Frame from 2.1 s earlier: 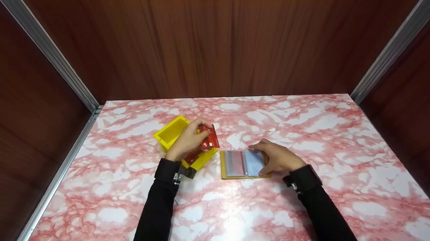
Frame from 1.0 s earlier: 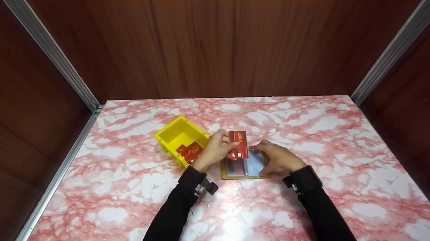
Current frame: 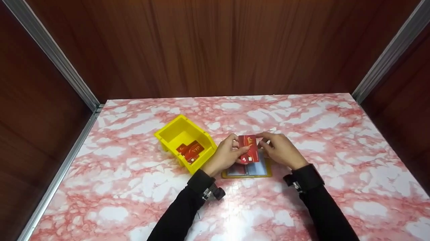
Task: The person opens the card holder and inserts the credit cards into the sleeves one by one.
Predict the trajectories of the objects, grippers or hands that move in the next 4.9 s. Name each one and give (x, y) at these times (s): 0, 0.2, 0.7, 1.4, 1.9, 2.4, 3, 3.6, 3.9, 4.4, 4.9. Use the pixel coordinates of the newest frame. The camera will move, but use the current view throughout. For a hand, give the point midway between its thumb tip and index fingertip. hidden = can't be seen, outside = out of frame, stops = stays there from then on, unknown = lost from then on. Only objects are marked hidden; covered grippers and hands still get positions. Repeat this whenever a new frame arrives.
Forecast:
red VIP credit card: (248, 149) (249, 149) (255, 146) (257, 147) (256, 151) (252, 157) (253, 157) (252, 159) (249, 161) stops
left hand: (248, 144) (249, 144) (245, 153) (239, 160) stops
right hand: (258, 139) (254, 135) (261, 133) (265, 134) (260, 139) (255, 146) (255, 148) (254, 149) (252, 151) (251, 151) (249, 153)

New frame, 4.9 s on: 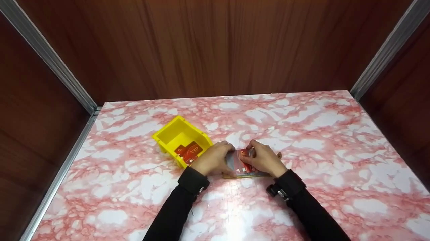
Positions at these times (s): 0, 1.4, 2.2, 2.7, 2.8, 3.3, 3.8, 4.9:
left hand: (240, 161) (239, 162) (240, 162) (240, 161) (239, 162) (238, 153) (196, 144) (195, 144)
right hand: (247, 153) (240, 151) (242, 154) (259, 158) stops

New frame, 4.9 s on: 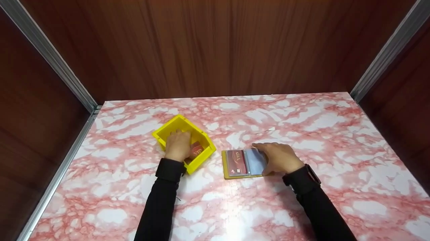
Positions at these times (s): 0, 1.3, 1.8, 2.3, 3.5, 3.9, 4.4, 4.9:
red VIP credit card: (195, 149) (196, 128) (196, 126) (199, 127) (231, 140) (229, 140) (236, 138) (236, 145)
left hand: (196, 144) (198, 118) (197, 118) (199, 119) (234, 130) (237, 136) (237, 134) (239, 138)

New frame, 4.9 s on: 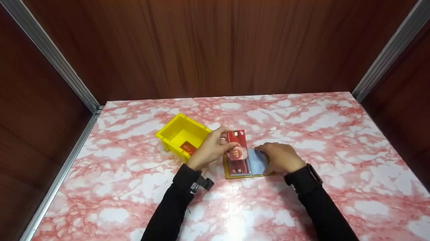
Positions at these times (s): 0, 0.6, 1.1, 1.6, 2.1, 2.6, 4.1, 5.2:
red VIP credit card: (237, 145) (239, 149) (244, 158) (243, 160) (245, 162) (247, 162) (252, 160) (254, 160)
left hand: (240, 137) (241, 140) (247, 149) (244, 151) (248, 153) (251, 153) stops

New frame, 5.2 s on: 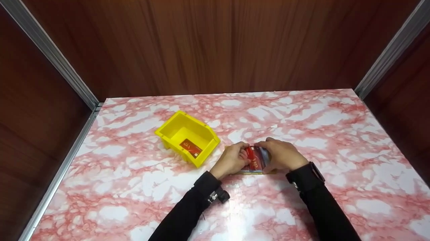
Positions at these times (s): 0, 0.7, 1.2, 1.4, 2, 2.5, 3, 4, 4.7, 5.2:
red VIP credit card: (255, 158) (259, 158) (259, 159) (259, 158) (258, 159) (256, 159) (254, 160) (246, 155) hidden hidden
left hand: (253, 151) (257, 158) (257, 158) (257, 159) (242, 159) (241, 160) (242, 159) (241, 154) (242, 153) (242, 157)
right hand: (263, 157) (263, 156) (263, 156) (262, 157) (263, 158) (260, 157) (257, 143) (249, 134) (243, 138) (241, 150)

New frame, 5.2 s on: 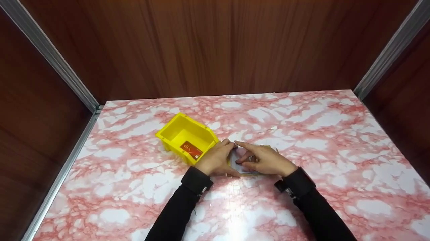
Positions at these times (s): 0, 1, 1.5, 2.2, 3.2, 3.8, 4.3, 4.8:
red VIP credit card: (191, 150) (191, 150) (191, 150) (193, 155) (193, 142) (199, 131) (212, 137) (233, 148)
left hand: (243, 159) (241, 161) (241, 158) (195, 148) (197, 133) (204, 125) (218, 131) (240, 141)
right hand: (241, 151) (260, 156) (265, 157) stops

